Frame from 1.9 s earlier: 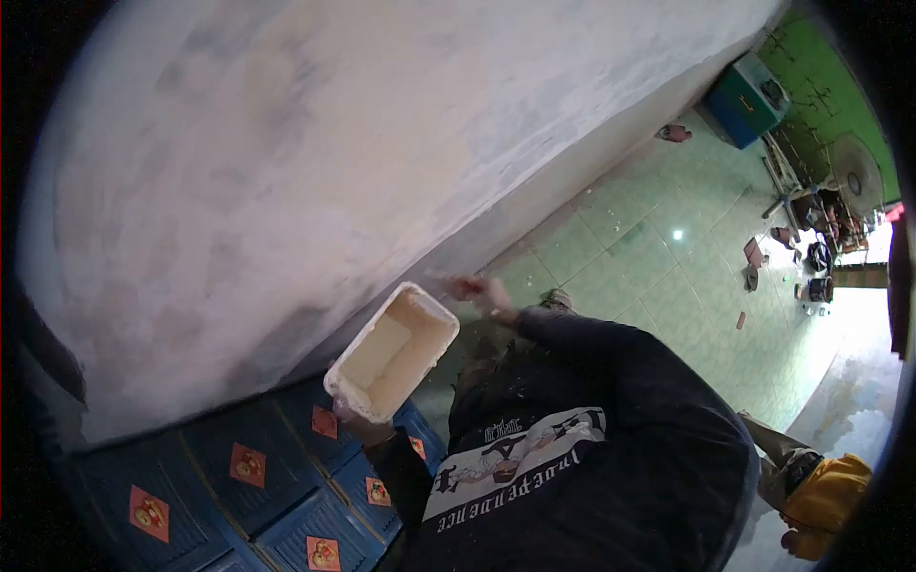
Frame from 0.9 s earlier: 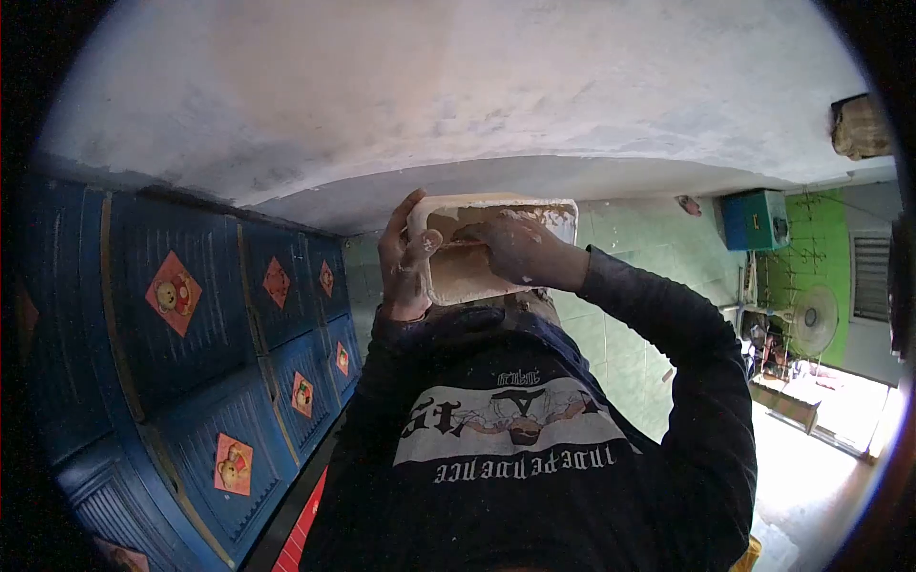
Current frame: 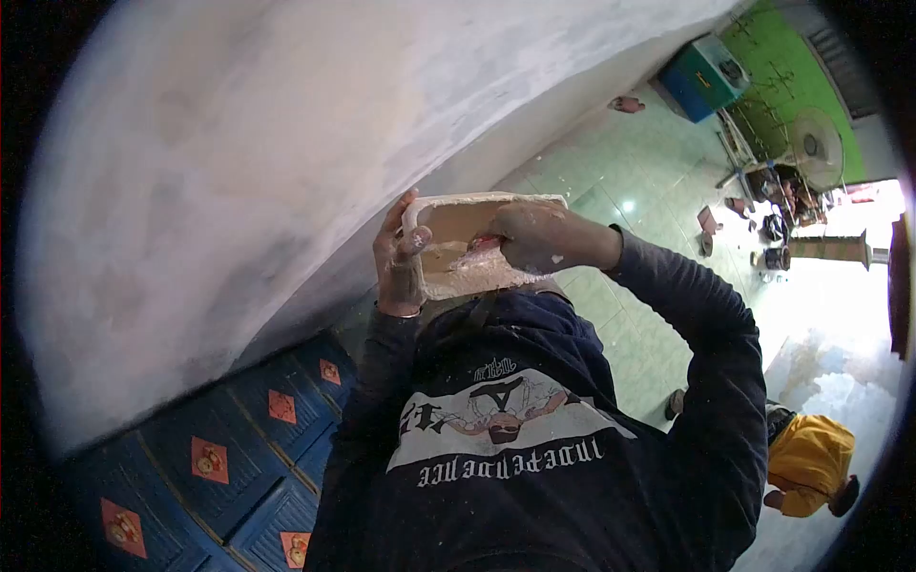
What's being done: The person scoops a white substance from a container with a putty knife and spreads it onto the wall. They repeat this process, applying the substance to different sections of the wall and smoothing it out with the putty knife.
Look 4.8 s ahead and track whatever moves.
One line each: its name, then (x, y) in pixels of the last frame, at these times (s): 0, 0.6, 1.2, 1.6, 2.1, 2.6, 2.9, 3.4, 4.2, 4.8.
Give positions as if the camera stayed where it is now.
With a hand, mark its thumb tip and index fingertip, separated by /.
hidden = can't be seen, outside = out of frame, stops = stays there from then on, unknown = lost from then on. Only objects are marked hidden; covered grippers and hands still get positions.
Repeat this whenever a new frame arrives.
white rectangular plastic container: (479, 246) (612, 162) (667, 72) (702, 66) (748, 91) (739, 55) (744, 47) (745, 41) (757, 24) (741, 22)
red putty knife: (484, 250) (635, 165) (663, 70) (705, 61) (758, 81) (762, 59) (744, 52) (754, 40) (763, 10) (766, 22)
left hand: (420, 230)/(412, 194) (567, 124)/(556, 115) (638, 46)/(601, 33) (677, 36)/(646, 27) (730, 69)/(719, 70) (728, 38)/(715, 39) (730, 24)/(717, 23) (733, 19)/(724, 20) (745, 6)/(738, 6) (732, 8)/(721, 7)
right hand: (507, 239)/(478, 238) (656, 168)/(627, 154) (680, 77)/(659, 71) (713, 57)/(700, 57) (759, 75)/(751, 73) (767, 58)/(756, 55) (750, 51)/(739, 49) (754, 34)/(747, 33) (770, 12)/(762, 8) (771, 24)/(764, 21)

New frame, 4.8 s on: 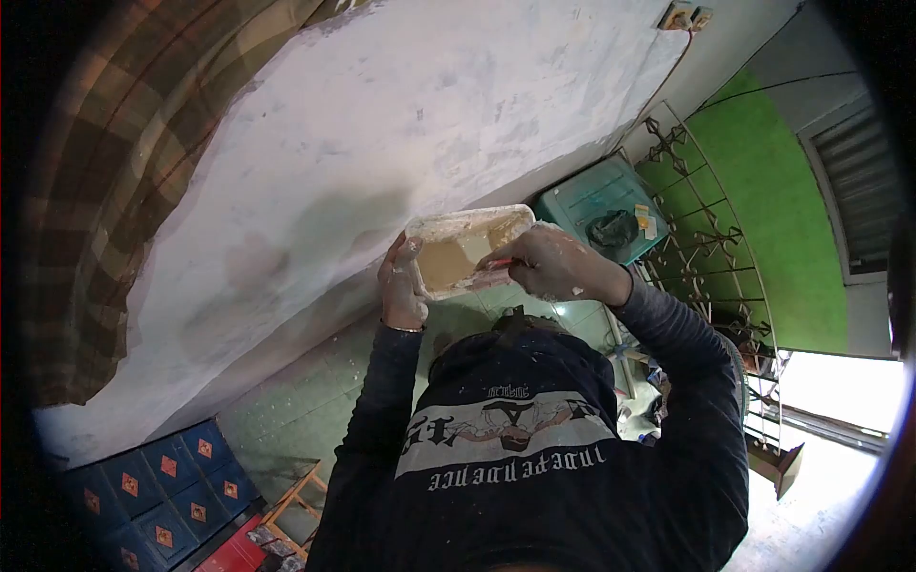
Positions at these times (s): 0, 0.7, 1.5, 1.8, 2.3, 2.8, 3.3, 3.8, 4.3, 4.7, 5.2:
white rectangular plastic container: (465, 252) (454, 285) (343, 330) (329, 356) (363, 335) (479, 249) (532, 200) (537, 200) (556, 165) (548, 161) (513, 230)
red putty knife: (490, 270) (458, 281) (333, 334) (315, 362) (371, 316) (502, 239) (581, 197) (581, 191) (615, 97) outside outside
left hand: (411, 239)/(414, 225) (390, 263)/(400, 248) (279, 321)/(299, 301) (264, 351)/(285, 326) (294, 322)/(319, 296) (414, 224)/(434, 212) (482, 170)/(497, 169) (487, 176)/(496, 173) (492, 134)/(505, 130) (471, 151)/(491, 141) (452, 219)/(463, 208)
right hand: (516, 268)/(490, 264) (473, 272)/(459, 264) (357, 333)/(333, 317) (333, 361)/(316, 345) (405, 322)/(384, 305) (533, 244)/(511, 229) (590, 198)/(574, 186) (599, 191)/(583, 181) (642, 111)/(620, 86) outside outside

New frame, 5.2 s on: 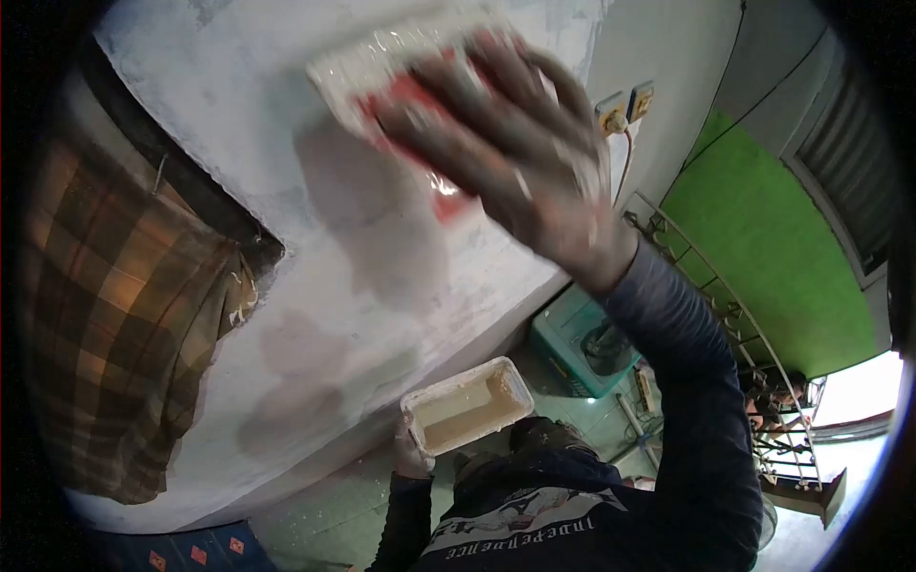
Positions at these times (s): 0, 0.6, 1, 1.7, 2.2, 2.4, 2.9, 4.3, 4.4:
white rectangular plastic container: (467, 406) (466, 446) (468, 442) (473, 442) (466, 460) (464, 463) hidden hidden hidden
red putty knife: (415, 100) (482, 270) (473, 227) (452, 193) (468, 261) (462, 276) (467, 275) (465, 284) (474, 311)
left hand: (408, 408)/(422, 390) (417, 440)/(427, 429) (418, 435)/(429, 425) (419, 433)/(434, 420) (415, 453)/(428, 441) (413, 455)/(425, 442) unknown
right hand: (464, 163)/(403, 122) (493, 298)/(467, 277) (489, 257)/(468, 231) (468, 225)/(440, 195) (474, 291)/(461, 271) (473, 299)/(456, 279) (479, 294)/(461, 275) (479, 308)/(459, 287) (484, 329)/(467, 311)

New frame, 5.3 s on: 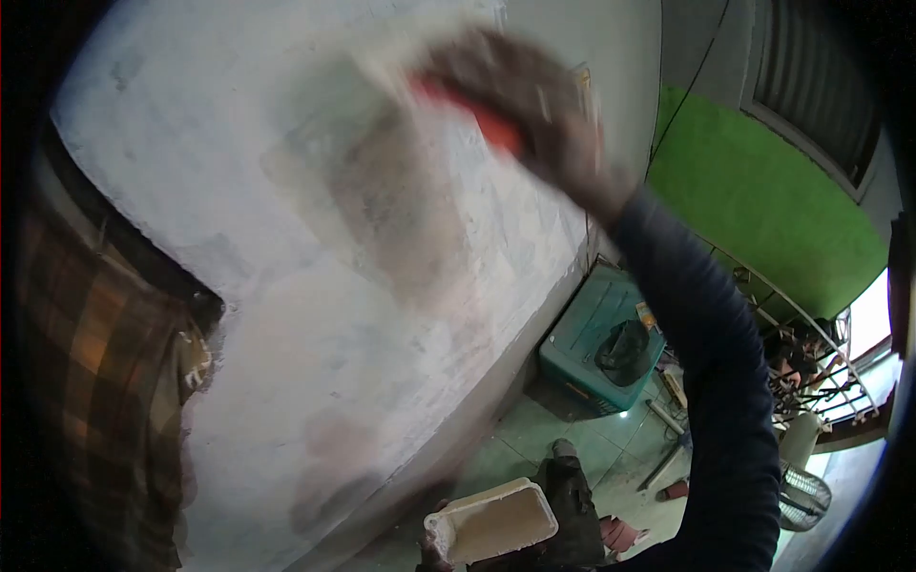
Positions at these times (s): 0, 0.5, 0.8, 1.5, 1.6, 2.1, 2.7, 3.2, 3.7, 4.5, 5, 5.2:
white rectangular plastic container: hidden (488, 520) (483, 524) (431, 532) (427, 528) (428, 562) (465, 561) (474, 552) (470, 551) (478, 511) (467, 517) (463, 513)
red putty knife: (437, 82) (501, 306) (513, 366) (501, 454) (495, 492) (428, 564) (481, 567) (489, 564) (481, 553) (533, 510) (523, 497) (490, 527)
right hand: (480, 135)/(432, 108) (512, 322)/(492, 307) (522, 378)/(506, 366) (516, 470)/(511, 447) (513, 510)/(501, 484) (440, 570)/(421, 557) (490, 563)/(487, 559) (493, 564)/(490, 560) (507, 564)/(477, 548) (544, 525)/(545, 486) (539, 517)/(535, 488) (514, 532)/(501, 510)

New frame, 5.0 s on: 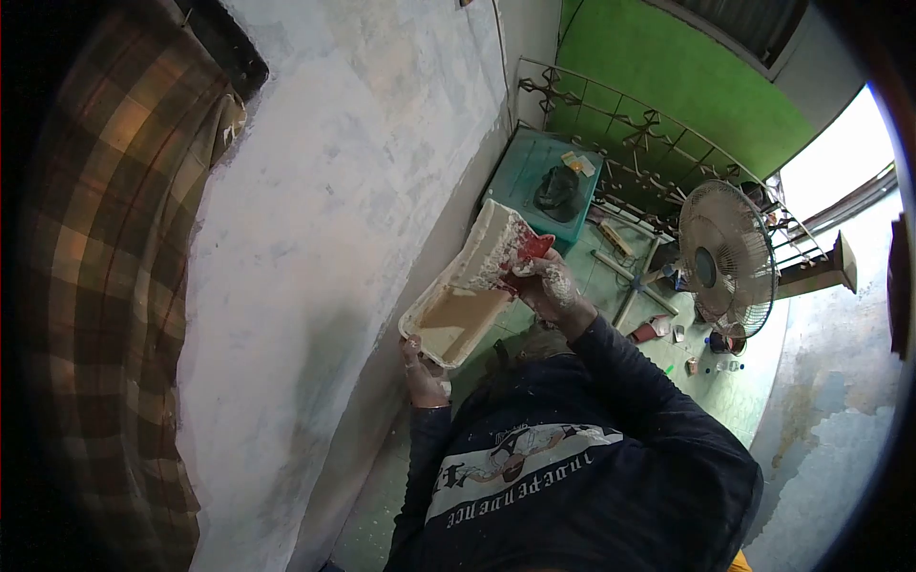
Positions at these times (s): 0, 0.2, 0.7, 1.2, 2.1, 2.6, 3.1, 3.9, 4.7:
white rectangular plastic container: (457, 313) (452, 309) (451, 320) (442, 317) (468, 286) (475, 281) (483, 276) (493, 244) (475, 283)
red putty knife: (501, 247) (482, 284) (458, 306) (471, 285) (514, 149) (499, 143) (508, 153) (508, 120) (497, 167)
left hand: (416, 336)/(418, 321) (410, 336)/(412, 322) (415, 337)/(409, 323) (408, 338)/(406, 326) (459, 291)/(448, 293) unknown
right hand: (521, 265)/(508, 237) (504, 283)/(486, 263) (483, 304)/(463, 291) (499, 283)/(478, 265) (525, 152)/(519, 146) (501, 147)/(498, 146) (512, 150)/(508, 145) (511, 119)/(509, 115) (497, 166)/(494, 164)

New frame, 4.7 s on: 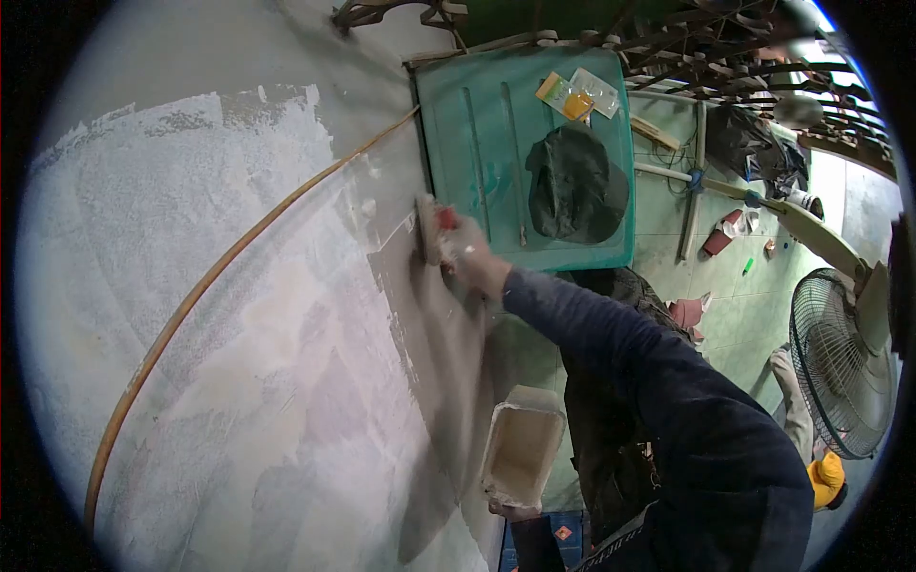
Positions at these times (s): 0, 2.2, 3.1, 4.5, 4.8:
white rectangular plastic container: (521, 449) hidden (512, 479) (525, 482) (512, 488)
red putty knife: (437, 230) (448, 271) (473, 358) (432, 398) (471, 394)
right hand: (436, 231)/(428, 226) (454, 254)/(445, 252) (477, 347)/(472, 351) (435, 391)/(432, 390) (475, 385)/(470, 384)

